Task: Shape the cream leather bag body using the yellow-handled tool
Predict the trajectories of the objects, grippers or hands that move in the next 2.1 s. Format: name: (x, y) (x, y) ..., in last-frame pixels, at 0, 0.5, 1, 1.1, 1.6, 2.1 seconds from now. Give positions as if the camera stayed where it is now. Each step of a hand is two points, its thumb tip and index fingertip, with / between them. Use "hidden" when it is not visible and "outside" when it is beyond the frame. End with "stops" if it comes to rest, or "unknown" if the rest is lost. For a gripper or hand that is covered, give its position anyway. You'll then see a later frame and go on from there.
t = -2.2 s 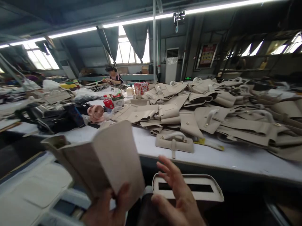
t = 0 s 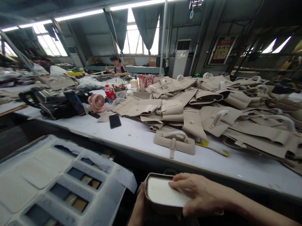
cream leather bag body: (172, 193) (182, 191) (182, 192) stops
right hand: (187, 213)/(169, 190) (168, 191)/(165, 187) (160, 194)/(156, 192) (157, 193)/(156, 191) (159, 192)/(156, 188) (156, 192)/(153, 187)

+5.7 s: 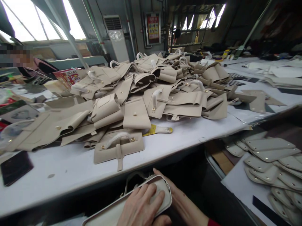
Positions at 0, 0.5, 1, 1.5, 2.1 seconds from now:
cream leather bag body: (130, 207) (127, 209) (140, 204) (143, 203) (137, 206)
left hand: (168, 220)/(164, 197) (151, 196)/(161, 192) (157, 179)/(162, 183) (155, 179)/(164, 182) (154, 181)/(163, 182)
right hand: (172, 206)/(158, 211) (167, 176)/(161, 182) (163, 184)/(164, 198) (161, 184)/(162, 198) (153, 188)/(153, 196)

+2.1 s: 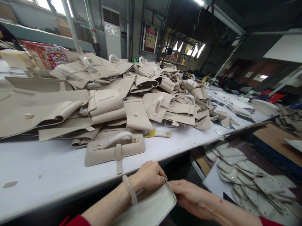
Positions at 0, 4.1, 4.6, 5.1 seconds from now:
cream leather bag body: (149, 208) outside outside outside
right hand: (168, 187)/(166, 196) outside outside (148, 195)/(141, 197)

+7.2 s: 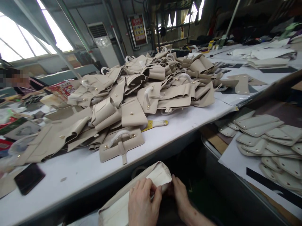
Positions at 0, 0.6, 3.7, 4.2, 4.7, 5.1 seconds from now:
cream leather bag body: (132, 198) (131, 205) (137, 187) (148, 179) (146, 180) (148, 182)
yellow forked scraper tool: (155, 124) (155, 124) (185, 153) (178, 157) (172, 162) (199, 194)
left hand: (157, 186)/(154, 195) (152, 192)/(154, 195) (138, 157)/(149, 158) (172, 149)/(178, 180) (161, 185)/(175, 178) (160, 185)/(178, 175)

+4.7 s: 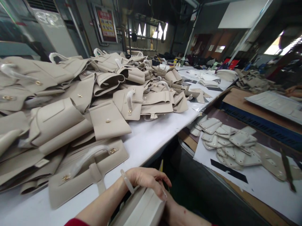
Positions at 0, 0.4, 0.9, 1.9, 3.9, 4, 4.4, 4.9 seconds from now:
cream leather bag body: (143, 208) (145, 209) (144, 207) (144, 206) (150, 216) (150, 215) (149, 211) (151, 204)
yellow forked scraper tool: (161, 171) (198, 200) (179, 210) (173, 213) hidden (158, 175) (170, 173) (158, 165)
left hand: (167, 209)/(172, 191) (164, 209)/(173, 186) (166, 202)/(170, 177) (162, 200)/(167, 163) (154, 185)/(147, 206) (154, 186)/(144, 205) (154, 184)/(152, 199) (152, 183)/(153, 171)
right hand: (155, 180)/(152, 186) (189, 196)/(192, 201) (174, 203)/(179, 212) (163, 202)/(168, 217) unknown

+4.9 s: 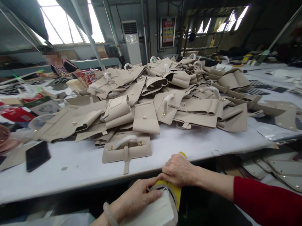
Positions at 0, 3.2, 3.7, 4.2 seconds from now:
cream leather bag body: (155, 212) hidden hidden outside
yellow forked scraper tool: (175, 180) (85, 212) (86, 215) (89, 213)
right hand: (160, 175)/(169, 176) outside/(83, 216) outside/(85, 218) outside/(87, 216)

